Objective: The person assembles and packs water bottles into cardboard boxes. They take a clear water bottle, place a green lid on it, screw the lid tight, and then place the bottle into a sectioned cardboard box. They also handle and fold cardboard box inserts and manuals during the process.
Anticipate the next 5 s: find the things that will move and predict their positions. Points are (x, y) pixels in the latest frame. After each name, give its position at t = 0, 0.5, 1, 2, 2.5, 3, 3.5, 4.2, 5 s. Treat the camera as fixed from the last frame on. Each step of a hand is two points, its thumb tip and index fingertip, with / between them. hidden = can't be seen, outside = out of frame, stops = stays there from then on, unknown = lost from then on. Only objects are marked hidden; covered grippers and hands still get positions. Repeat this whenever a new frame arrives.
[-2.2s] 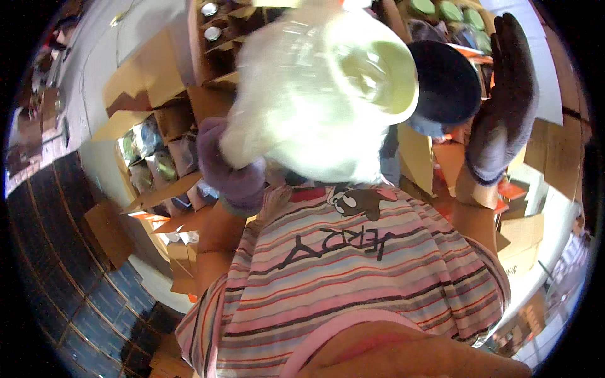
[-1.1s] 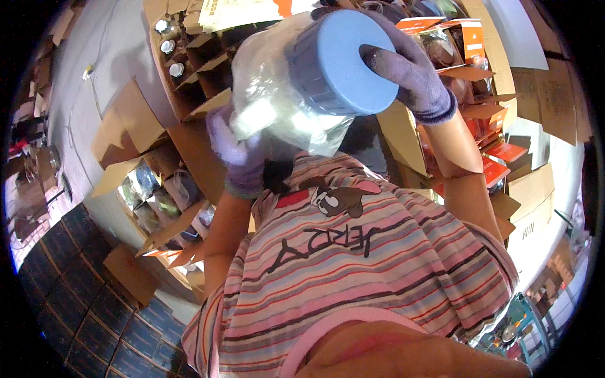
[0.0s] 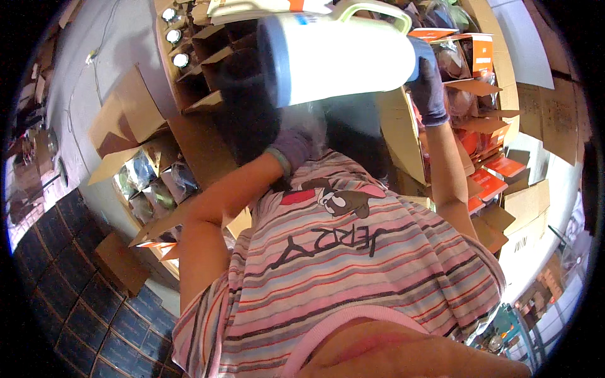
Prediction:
pale green thermos shell with handle: (345, 59) (292, 88) (273, 94) (276, 99) (285, 93) (263, 50) (273, 55) (303, 92) (292, 85)
blue ribbed thermos cap: (421, 61) (371, 57) (348, 46) (348, 60) (360, 53) (142, 9) (107, 96) (178, 136) hidden
clear plastic bag: (304, 123) (307, 135) stops
blue round thermos base: (273, 62) hidden hidden hidden hidden (347, 103) (391, 66) (401, 69) (363, 79)
left hand: (313, 136)/(312, 126) (259, 99)/(240, 69) (233, 95)/(218, 84) (226, 85)/(215, 75) (228, 76)/(214, 66) (239, 91)/(220, 67) (161, 124)/(174, 95) (199, 156)/(152, 94) (256, 127)/(228, 67)
right hand: (419, 62)/(414, 45) (373, 83)/(385, 24) (382, 96)/(389, 21) (383, 79)/(371, 11) (375, 104)/outside (351, 59)/(324, 37) (395, 43)/(355, 25) (395, 67)/(360, 52) (362, 120)/(371, 14)

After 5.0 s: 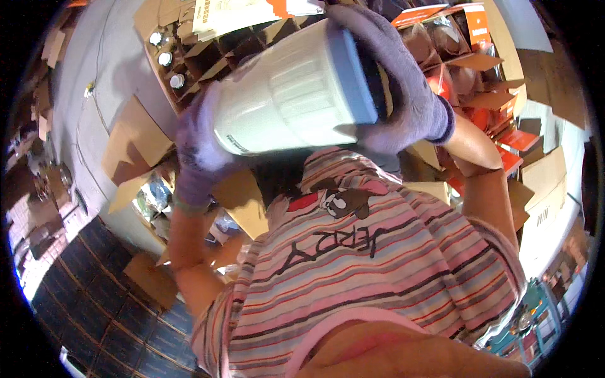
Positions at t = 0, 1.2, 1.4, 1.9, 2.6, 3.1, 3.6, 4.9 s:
pale green thermos shell with handle: (284, 94) (283, 82) (296, 90) (306, 76) (291, 92) (307, 94) (289, 78) (329, 123)
blue ribbed thermos cap: hidden hidden (185, 140) (191, 109) hidden hidden hidden hidden
blue round thermos base: (354, 76) (371, 61) (369, 78) (372, 64) (355, 66) (372, 80) (364, 65) outside
left hand: (259, 138)/(219, 86) (230, 125)/(202, 85) (231, 119)/(235, 77) (263, 128)/(251, 65) (251, 123)/(224, 99) (261, 130)/(243, 103) (244, 112)/(213, 70) (268, 161)/(276, 91)
right hand: (359, 120)/(347, 7) (356, 66)/(338, 4) (354, 38)/(327, 30) (360, 91)/(359, 9) (383, 78)/(338, 28) (355, 51)/(329, 44) (357, 85)/(352, 9) (351, 68)/outside

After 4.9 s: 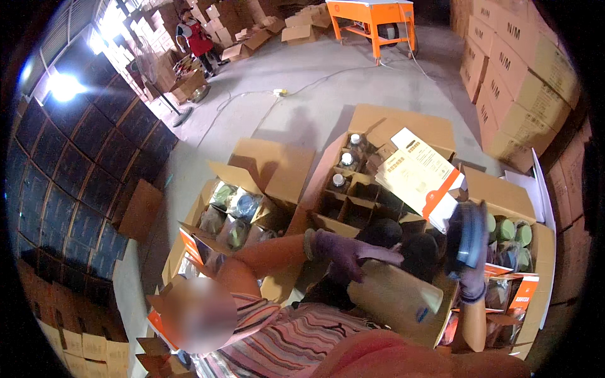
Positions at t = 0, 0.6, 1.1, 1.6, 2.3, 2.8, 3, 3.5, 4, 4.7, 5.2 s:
pale green thermos shell with handle: (395, 295) (395, 308) (395, 308) (395, 308) (395, 308) (395, 308) (395, 308) (389, 304) (389, 301) stops
blue round thermos base: (468, 238) (430, 235) (434, 230) (410, 256) (414, 251) (415, 248) (410, 251) stops
silver glass thermos liner: (339, 182) (339, 182) (339, 182) (339, 182) (335, 179) (363, 174) (388, 206) (465, 265) (439, 310) hidden hidden
left hand: (361, 279)/(398, 253) (399, 252)/(413, 238) (398, 273)/(416, 261) (354, 197)/(348, 191) (339, 182)/(326, 165) (312, 178)/(326, 178) (331, 199)/(341, 194) (329, 291)/(359, 262) (327, 293)/(354, 259) (335, 292)/(345, 258) (339, 288)/(341, 252)
right hand: (447, 270)/(476, 208) (415, 262)/(443, 206) (432, 245)/(442, 200) (406, 265)/(410, 231) (424, 245)/(433, 220) (423, 242)/(438, 209) (428, 248)/(438, 205) (499, 290)/(491, 278) (435, 323)/(452, 298) (414, 321)/(427, 298) (412, 320)/(416, 309)

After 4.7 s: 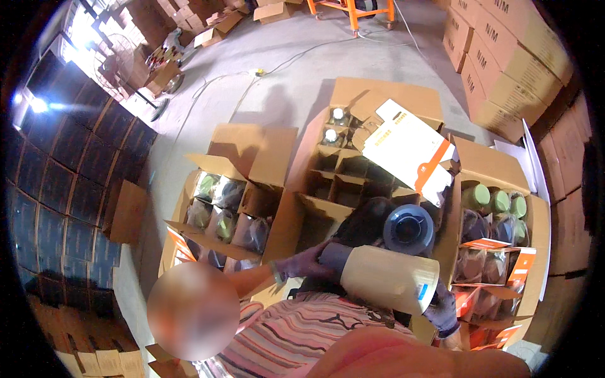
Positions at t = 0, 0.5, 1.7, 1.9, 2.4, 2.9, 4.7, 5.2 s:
pale green thermos shell with handle: (389, 280) (388, 278) (343, 226) (343, 231) (354, 229) (367, 224) (391, 232) (398, 234)
blue ribbed thermos cap: (335, 259) (334, 253) hidden hidden hidden (302, 212) (321, 215) (332, 215)
blue round thermos base: (408, 230) (408, 230) (424, 209) (416, 224) (412, 235) (426, 234) (453, 247) (454, 257)
left hand: (333, 277)/(340, 239) (337, 273)/(335, 234) (296, 236)/(302, 224) (284, 224)/(302, 220) (289, 226)/(300, 219) (274, 201)/(288, 193) (317, 201)/(331, 179) (330, 218)/(334, 184)
right hand: (416, 301)/(428, 277) (414, 299)/(417, 287) (424, 253)/(446, 156) (412, 269)/(422, 180) (409, 271)/(415, 200) (415, 263)/(438, 195) (451, 251)/(450, 219) (459, 259)/(451, 226)

